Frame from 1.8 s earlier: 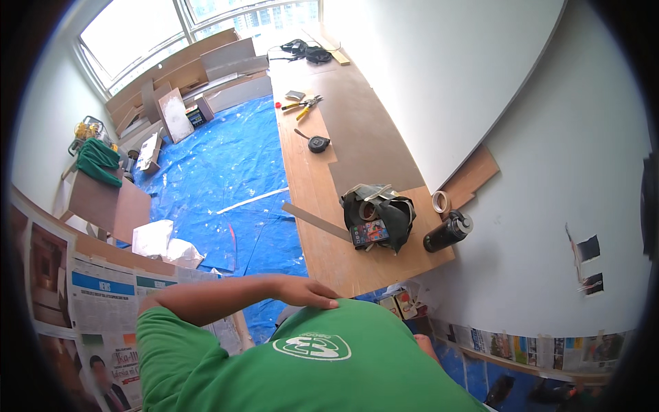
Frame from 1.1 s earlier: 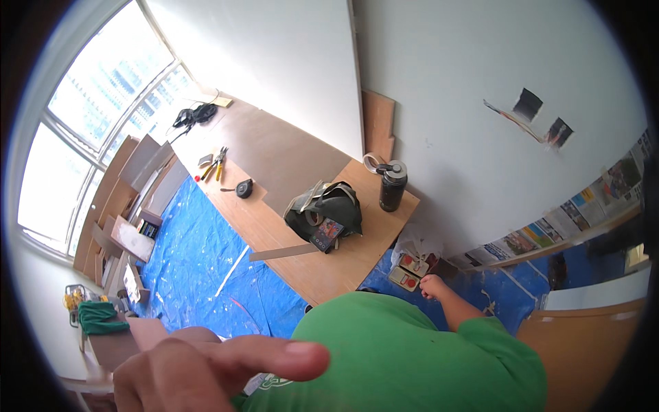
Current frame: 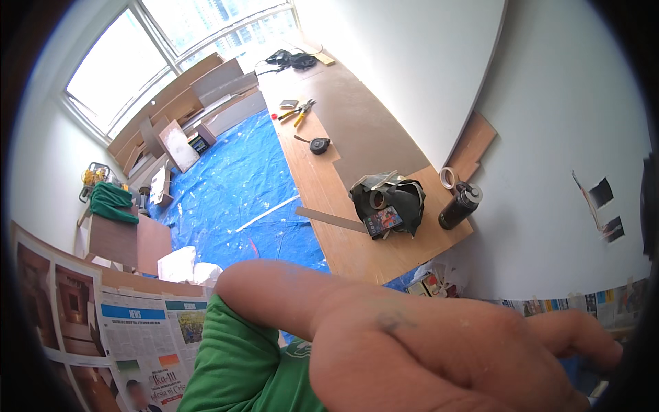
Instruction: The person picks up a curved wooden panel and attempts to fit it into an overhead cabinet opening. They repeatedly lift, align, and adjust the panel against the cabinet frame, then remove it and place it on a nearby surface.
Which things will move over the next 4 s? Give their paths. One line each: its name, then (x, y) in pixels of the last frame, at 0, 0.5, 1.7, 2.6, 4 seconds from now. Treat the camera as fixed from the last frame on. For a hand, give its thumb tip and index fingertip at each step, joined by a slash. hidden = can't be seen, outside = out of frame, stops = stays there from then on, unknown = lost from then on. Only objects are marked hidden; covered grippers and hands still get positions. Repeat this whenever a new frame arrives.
left hand: outside outside (280, 332)/(273, 336) (288, 312)/(282, 319) (362, 322)/(356, 317)
right hand: (440, 315)/(440, 313) (444, 318)/(443, 317) (431, 311)/(429, 312) (399, 380)/(397, 379) outside

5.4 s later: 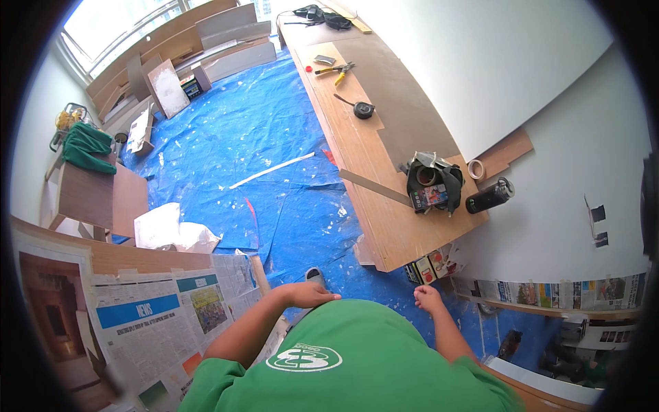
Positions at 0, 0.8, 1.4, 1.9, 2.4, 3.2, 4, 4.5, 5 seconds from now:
thin brown wood-grain laminate sheet: (315, 29) (315, 29) (315, 29) (315, 29) (315, 29) (315, 29) (308, 19) (308, 10) outside
left hand: (338, 298)/(325, 306) outside (217, 154)/(215, 161) (207, 106)/(204, 114) (244, 46)/(241, 52) (285, 15)/(284, 21) outside outside outside
right hand: (415, 293)/(414, 292) (329, 150)/(329, 152) (295, 115)/(302, 124) (291, 78)/(295, 83) (300, 56)/(300, 57) (280, 54)/(279, 57) (289, 24)/(303, 25) (303, 12)/(309, 11) outside

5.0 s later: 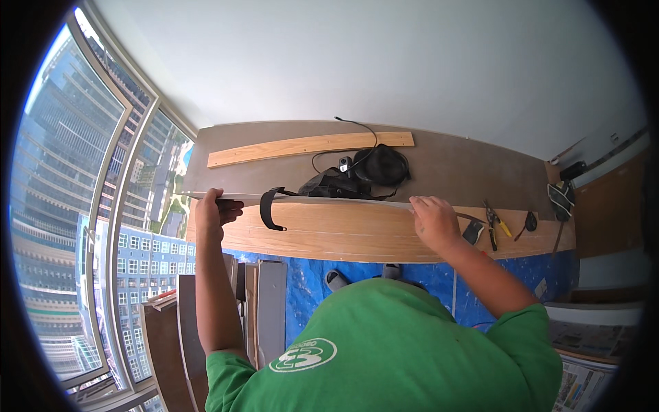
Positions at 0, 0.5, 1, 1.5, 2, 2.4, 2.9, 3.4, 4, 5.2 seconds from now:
thin brown wood-grain laminate sheet: (319, 200) (304, 238) (377, 249) (559, 271) (588, 288) (593, 291) (597, 296) (608, 286) (610, 258) (605, 202)
left hand: (219, 190)/(230, 196) (171, 226)/(186, 229) (193, 258)/(227, 258) (592, 247)/(584, 230) (603, 232)/(602, 221) (609, 239)/(612, 230) (602, 258)/(599, 260) (601, 271)/(600, 271) (605, 254)/(602, 255) (611, 198)/(610, 196)
right hand: (418, 212)/(415, 202) (416, 257)/(419, 257) (505, 285)/(514, 286) (594, 335)/(593, 344) (602, 343)/(597, 355) (603, 341)/(598, 351) (598, 338)/(594, 345) (610, 311)/(608, 317) (616, 277)/(614, 281) (621, 203)/(620, 203)

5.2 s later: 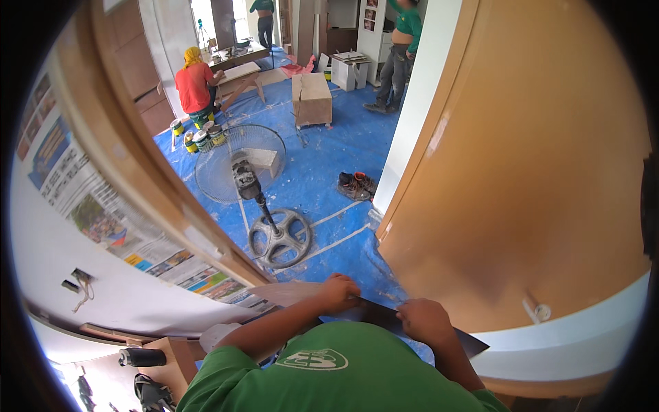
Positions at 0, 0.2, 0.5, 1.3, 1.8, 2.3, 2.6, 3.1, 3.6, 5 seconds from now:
thin brown wood-grain laminate sheet: (360, 309) (356, 255) (352, 200) (349, 122) (345, 82) (352, 79) (370, 72) (413, 67) (454, 91) (551, 114)
left hand: (359, 305)/(357, 298) (352, 261)/(346, 257) (352, 212)/(345, 211) (357, 138)/(360, 137) (346, 95)/(343, 94) (346, 75)/(343, 74) (366, 67)/(362, 66) (407, 63)/(403, 62) (443, 80)/(441, 80) (549, 115)/(552, 113)
right hand: (400, 317)/(401, 315) (401, 262)/(397, 248) (382, 191)/(380, 187) (351, 99)/(350, 102) (353, 73)/(354, 80) (355, 67)/(356, 74) (375, 69)/(375, 71) (426, 66)/(426, 67) (467, 86)/(473, 89) (547, 90)/(554, 105)

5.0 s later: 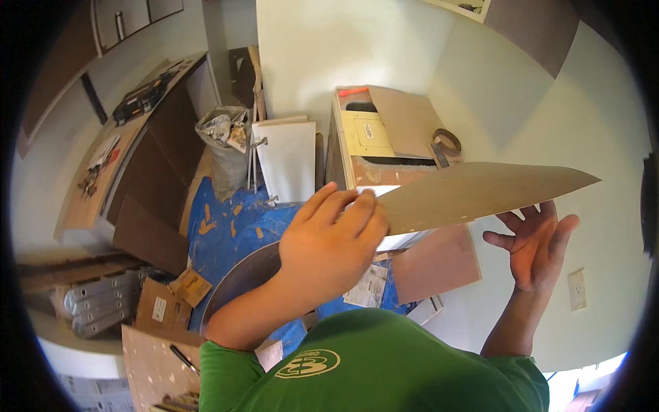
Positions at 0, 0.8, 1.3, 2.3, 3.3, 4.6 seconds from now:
thin brown wood-grain laminate sheet: (396, 213) (416, 96) (376, 59) (427, 51) (463, 84) (478, 77)
left hand: (366, 227)/(376, 209) (328, 157)/(339, 139) (286, 63)/(300, 69) (364, 40)/(375, 39) (400, 69)/(406, 72) (429, 65)/(432, 69)
right hand: (572, 211)/(530, 177) (493, 128)/(494, 112) (442, 91)/(466, 83) (464, 128)/(478, 126) (476, 159)/(480, 161) (495, 151)/(497, 150)

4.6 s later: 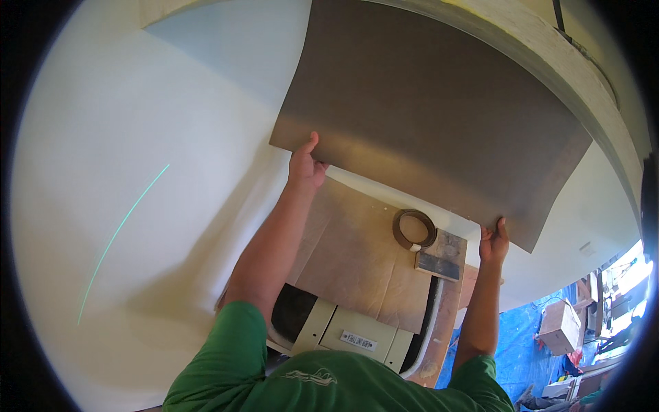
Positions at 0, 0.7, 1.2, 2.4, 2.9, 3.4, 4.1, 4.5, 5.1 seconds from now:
thin brown wood-grain laminate sheet: (427, 113) (422, 114) (427, 113) (429, 119) (460, 137) (472, 142) (440, 131) (402, 122) (387, 102)
left hand: (314, 133)/(316, 132) (308, 139)/(306, 135) (319, 135)/(315, 132) (301, 132)/(299, 126) (283, 133)/(289, 127) (270, 133)/(281, 126) (266, 126)/(278, 113) (249, 134)/(267, 108) (258, 125)/(276, 105)
right hand: (503, 220)/(501, 214) (505, 223)/(502, 217) (504, 221)/(502, 216) (512, 236)/(510, 227) (508, 234)/(505, 223) (511, 238)/(508, 224) (530, 255)/(527, 240) (548, 259)/(545, 243) (577, 265)/(574, 249)

